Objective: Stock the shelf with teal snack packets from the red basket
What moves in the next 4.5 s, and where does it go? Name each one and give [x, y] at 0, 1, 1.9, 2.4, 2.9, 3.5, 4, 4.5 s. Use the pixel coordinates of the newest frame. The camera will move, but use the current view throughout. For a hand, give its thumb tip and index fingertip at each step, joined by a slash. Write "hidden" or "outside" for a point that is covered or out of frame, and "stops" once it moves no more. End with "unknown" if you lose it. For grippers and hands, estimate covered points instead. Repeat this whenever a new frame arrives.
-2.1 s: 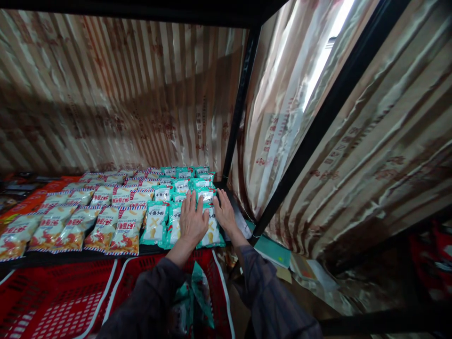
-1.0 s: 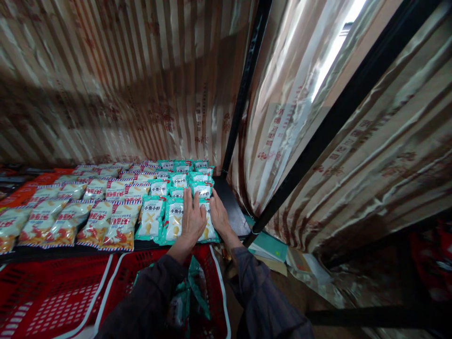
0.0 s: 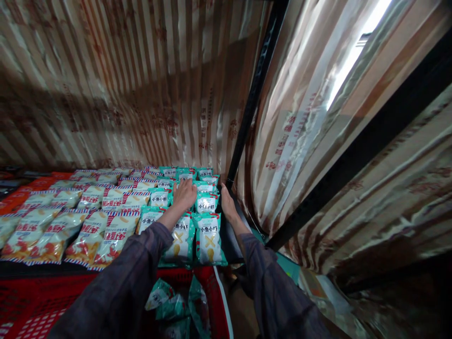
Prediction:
left hand: [193, 185]/[193, 180] [198, 187]/[198, 183] [197, 174]/[195, 176] [194, 175]/[193, 179] [194, 176]/[192, 178] [196, 190]/[196, 187] [182, 297]/[191, 277] outside
right hand: [224, 187]/[221, 183] [218, 186]/[214, 181] [223, 178]/[216, 178] [219, 179]/[211, 181] [219, 181]/[213, 180] [229, 189]/[222, 186] [195, 310]/[185, 288] unknown

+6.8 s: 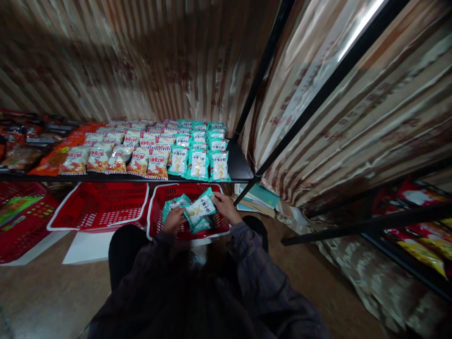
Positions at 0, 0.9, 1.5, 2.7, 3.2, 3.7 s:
teal snack packet: [200, 208] [203, 213] [193, 218] [184, 205] stops
left hand: [187, 207]/[185, 209] [189, 227]/[189, 216] [191, 204]/[190, 204] [177, 190]/[176, 195] [183, 199]/[181, 199] [182, 198]/[180, 201]
right hand: [211, 197]/[207, 198] [205, 192]/[202, 194] [196, 198]/[194, 196] [192, 212]/[192, 202] [190, 217]/[192, 201] [191, 218]/[193, 200]

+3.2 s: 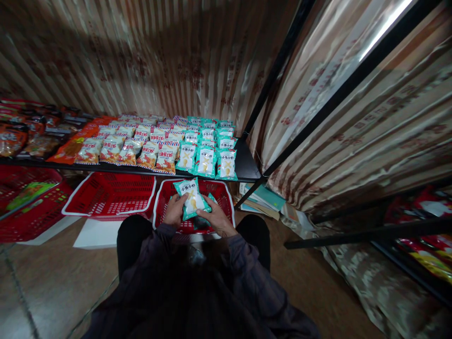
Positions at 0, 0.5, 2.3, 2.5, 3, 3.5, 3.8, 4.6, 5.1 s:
teal snack packet: [191, 199] [191, 199] [188, 201] [195, 207] [198, 209] [202, 205] [193, 199] [188, 197] [187, 201]
left hand: [190, 193]/[188, 194] [189, 193]/[187, 195] [185, 190]/[185, 191] [191, 195]/[192, 194] [196, 201]/[198, 198] [195, 213]/[198, 205] [190, 207]/[188, 200] [185, 200]/[184, 198] [184, 196]/[182, 195]
right hand: [197, 211]/[198, 196] [197, 212]/[200, 195] [201, 208]/[198, 201] [207, 191]/[207, 187] [207, 187]/[207, 189] [213, 183]/[212, 187] [208, 190]/[206, 193] [199, 208]/[199, 204] [201, 211]/[199, 206]

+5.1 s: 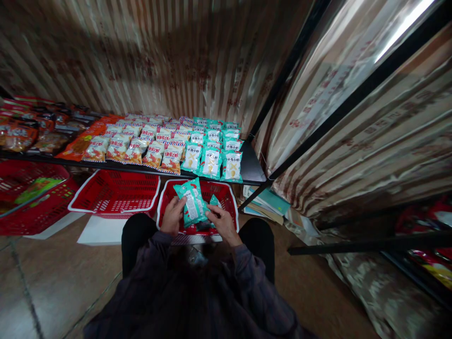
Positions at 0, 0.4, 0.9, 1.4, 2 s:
teal snack packet: [192, 202] [192, 204] [193, 205] [201, 204] [201, 204]
right hand: [205, 212]/[204, 207] [207, 214]/[206, 204] [203, 215]/[202, 203] [198, 221]/[205, 200] [210, 211]/[207, 207]

